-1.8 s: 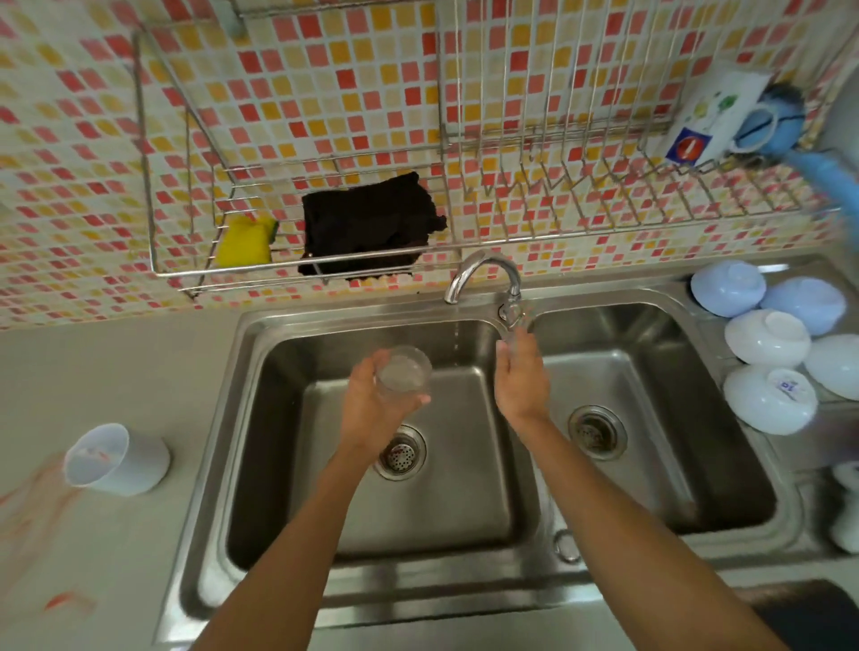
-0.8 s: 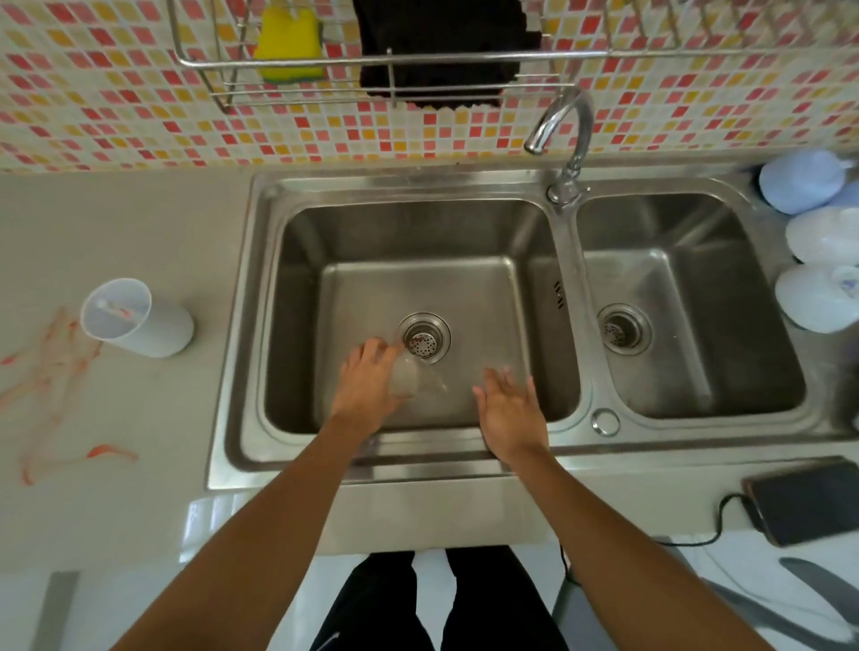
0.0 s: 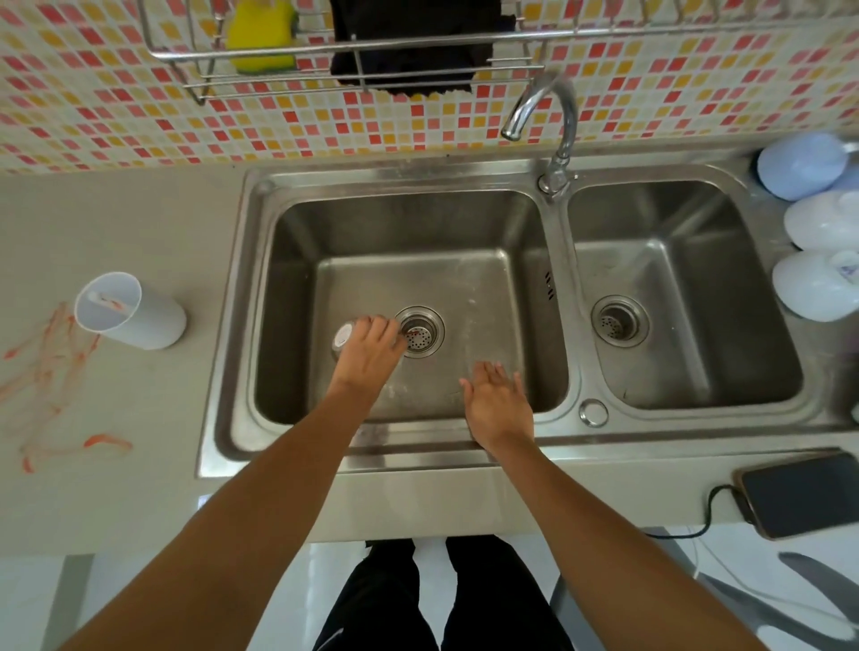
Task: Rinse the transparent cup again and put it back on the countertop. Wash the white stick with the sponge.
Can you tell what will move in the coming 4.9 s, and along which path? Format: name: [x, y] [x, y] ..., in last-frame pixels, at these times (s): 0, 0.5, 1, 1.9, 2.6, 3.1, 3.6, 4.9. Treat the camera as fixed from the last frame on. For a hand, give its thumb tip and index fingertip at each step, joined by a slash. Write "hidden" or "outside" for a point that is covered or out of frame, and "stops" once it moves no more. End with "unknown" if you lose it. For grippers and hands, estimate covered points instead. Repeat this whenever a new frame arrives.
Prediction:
transparent cup: [350, 340] [346, 333] [134, 386] [114, 379] stops
white stick: [109, 302] [109, 302] [109, 302] hidden [77, 283] [107, 187] [195, 172] hidden
yellow sponge: [262, 35] [262, 35] [262, 35] [262, 35] [262, 35] [262, 35] outside [374, 202]
left hand: [375, 359]/[397, 333] [376, 359]/[342, 305] [165, 393]/[92, 368] [62, 297]/[78, 279] [47, 273]/[55, 265] [69, 165]/[79, 158] [148, 165]/[155, 152] [355, 189]/[362, 192]
right hand: [467, 378]/[479, 362] [470, 382]/[479, 368] [326, 344]/[331, 334] [97, 344]/[113, 270] [102, 335]/[123, 253] outside outside [372, 203]/[365, 169]

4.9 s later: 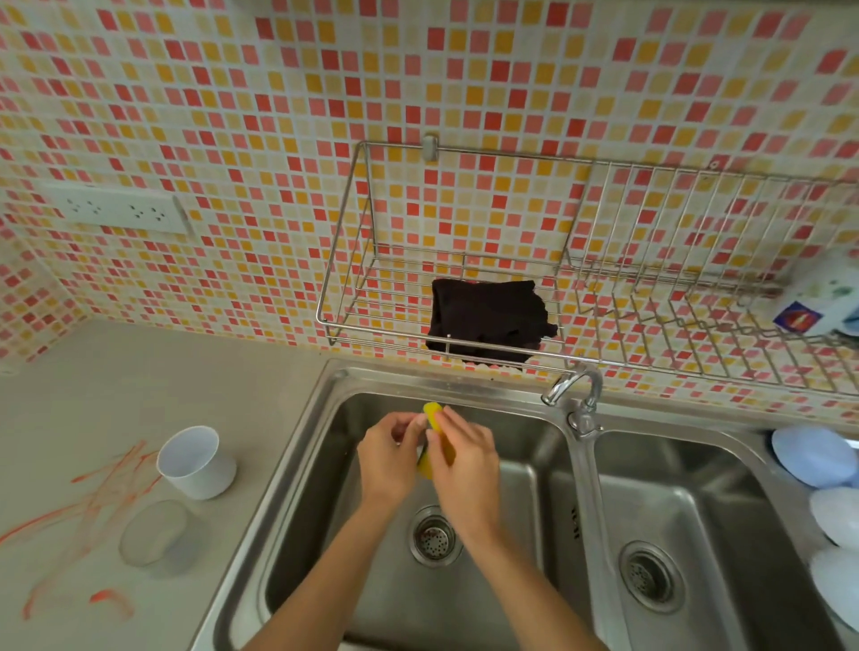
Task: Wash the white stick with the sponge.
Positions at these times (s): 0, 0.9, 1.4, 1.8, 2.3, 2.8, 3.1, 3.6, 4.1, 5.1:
white stick: hidden hidden [432, 434] [432, 435] [431, 436] [434, 435] [436, 435] [440, 435] [442, 417] [427, 445]
yellow sponge: [434, 432] [435, 424] [449, 433] [432, 433] [449, 431] [429, 430] [429, 430] [458, 432] [473, 409] [452, 433]
left hand: [421, 419]/[426, 421] [430, 430]/[426, 437] [422, 425]/[417, 443] [415, 416]/[413, 435] [423, 439]/[427, 435] [422, 415]/[424, 433] [417, 414]/[421, 433] [438, 449]/[440, 430] [421, 420]/[423, 427] [411, 427]/[422, 459]
right hand: [433, 435]/[433, 407] [440, 443]/[428, 423] [438, 453]/[437, 418] [419, 459]/[423, 420] [449, 440]/[436, 420] [424, 458]/[423, 412] [423, 457]/[423, 412] [459, 445]/[446, 424] [466, 433]/[470, 392] [443, 467]/[446, 425]

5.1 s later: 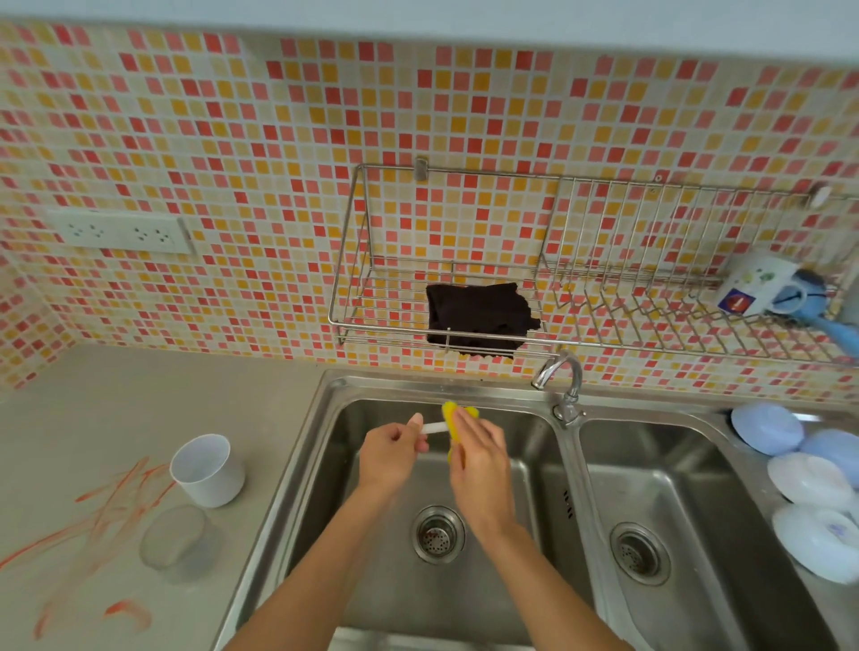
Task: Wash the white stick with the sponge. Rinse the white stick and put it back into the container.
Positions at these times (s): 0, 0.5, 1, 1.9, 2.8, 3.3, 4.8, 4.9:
white stick: [434, 428] [406, 421] [377, 417] [355, 378] [508, 418] [530, 403] [533, 414] [532, 415]
yellow sponge: [454, 419] [428, 420] [402, 427] [388, 296] [391, 311] stops
left hand: [417, 414]/[429, 442] [397, 413]/[402, 426] [365, 406]/[373, 420] [335, 375]/[337, 377] [498, 417]/[498, 411] [524, 406]/[522, 397] [530, 406]/[531, 398] [528, 407]/[529, 398]
right hand: [448, 448]/[449, 410] [426, 435]/[422, 401] [396, 446]/[394, 406] [381, 299]/[382, 288] [576, 435]/[585, 423] [564, 417]/[572, 405] [569, 411]/[566, 412] [573, 411]/[569, 413]

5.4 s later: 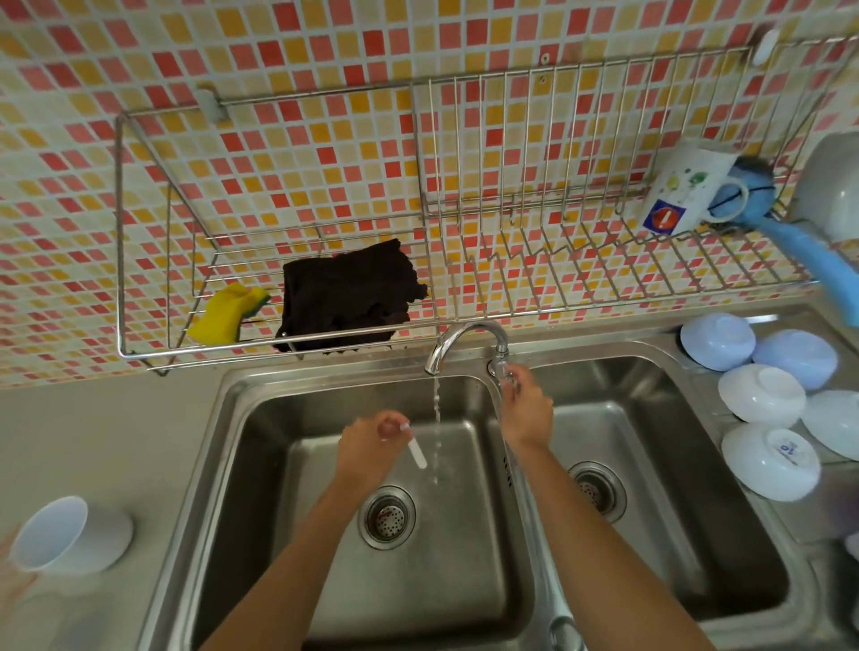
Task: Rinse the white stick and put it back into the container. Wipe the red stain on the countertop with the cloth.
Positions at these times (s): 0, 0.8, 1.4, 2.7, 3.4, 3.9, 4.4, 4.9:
transparent cup: [37, 632] [37, 632] [37, 632] [37, 632] [38, 615] outside outside hidden
white stick: [415, 450] [375, 500] [259, 514] [45, 542] [68, 528] hidden hidden hidden
white cylindrical container: [71, 537] [71, 537] [71, 537] [58, 540] [110, 539] outside outside [27, 576]
left hand: [412, 429]/[409, 426] [380, 503]/[377, 501] [250, 499]/[248, 502] [35, 529]/[53, 520] outside/[51, 586] [43, 616]/[33, 559] [41, 609]/[23, 550] [62, 597]/[38, 550]
right hand: [507, 381]/[510, 366] [449, 490]/[462, 456] [343, 566]/[380, 489] [35, 586]/[49, 511] [90, 537]/[126, 509] outside outside [4, 563]/[28, 545]

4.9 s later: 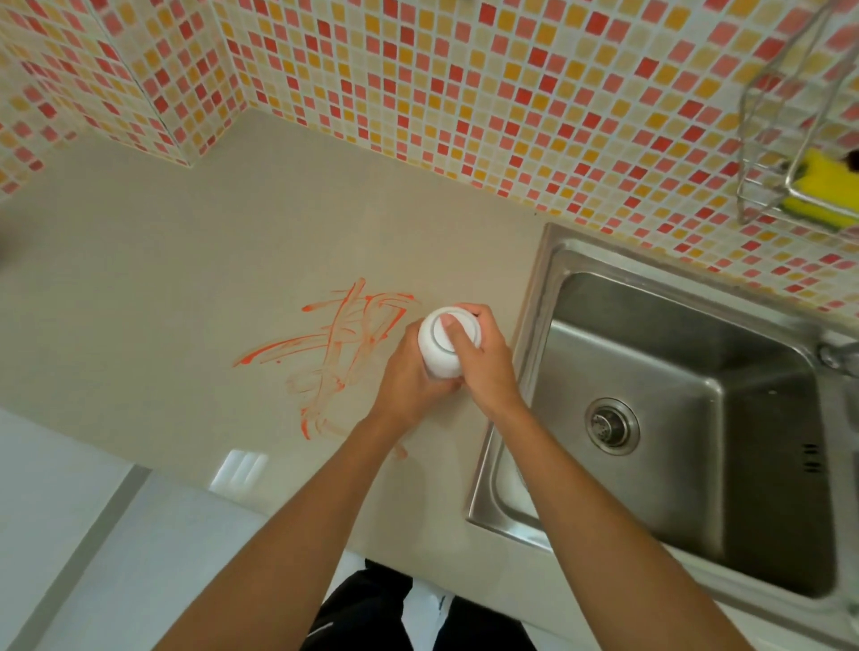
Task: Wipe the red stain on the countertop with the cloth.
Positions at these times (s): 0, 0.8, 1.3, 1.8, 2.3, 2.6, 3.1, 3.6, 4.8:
white cylindrical container: [447, 341] [473, 362] [473, 362] [473, 362] [473, 362] [459, 349] [459, 331] [309, 218] [150, 219]
black cloth: outside outside outside outside [836, 296] [535, 400] [466, 436] [419, 337] [324, 317]
left hand: [470, 373]/[439, 319] [654, 279]/[649, 194] outside outside [558, 341]/[488, 263] [481, 381]/[437, 302] [479, 368]/[449, 291] [357, 257]/[282, 178] [207, 246]/[110, 183]
right hand: [445, 321]/[452, 314] outside outside outside outside [554, 430]/[555, 403] [421, 430]/[433, 401] [364, 332]/[370, 304] [261, 309]/[276, 278]

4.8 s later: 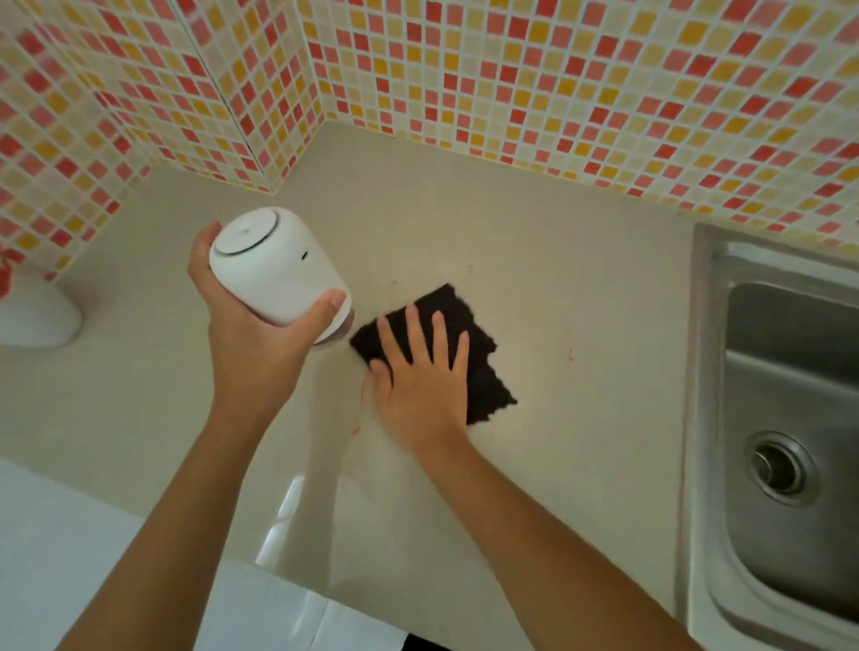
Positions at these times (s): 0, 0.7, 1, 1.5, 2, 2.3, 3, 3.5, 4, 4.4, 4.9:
transparent cup: [340, 328] [324, 289] [353, 277] [356, 265] [414, 287] [448, 286] [374, 227] [383, 216] [439, 225] [410, 220] [422, 229]
white cylindrical container: [278, 270] [270, 222] [293, 218] [299, 201] [371, 226] [411, 218] [341, 144] [359, 137] [420, 147] [391, 139] [404, 151]
black cloth: [434, 354] [412, 405] [436, 284] [443, 317] [539, 411] [551, 362] [428, 408] [393, 425] [504, 345] [619, 272] [629, 308]
left hand: [338, 296]/[223, 226] [330, 248]/[220, 180] [349, 247]/[244, 179] [357, 229]/[249, 162] [424, 250]/[306, 190] [459, 247]/[341, 180] [390, 184]/[274, 98] [404, 164]/[313, 107] [459, 182]/[363, 102] [430, 183]/[345, 84] [446, 194]/[357, 98]
right hand: [379, 359]/[389, 318] [353, 419]/[361, 372] [378, 287]/[385, 258] [391, 325]/[400, 290] [487, 416]/[501, 369] [494, 365]/[507, 324] [360, 424]/[376, 376] [329, 440]/[345, 392] [464, 324]/[492, 301] [594, 250]/[620, 232] [587, 287]/[608, 266]

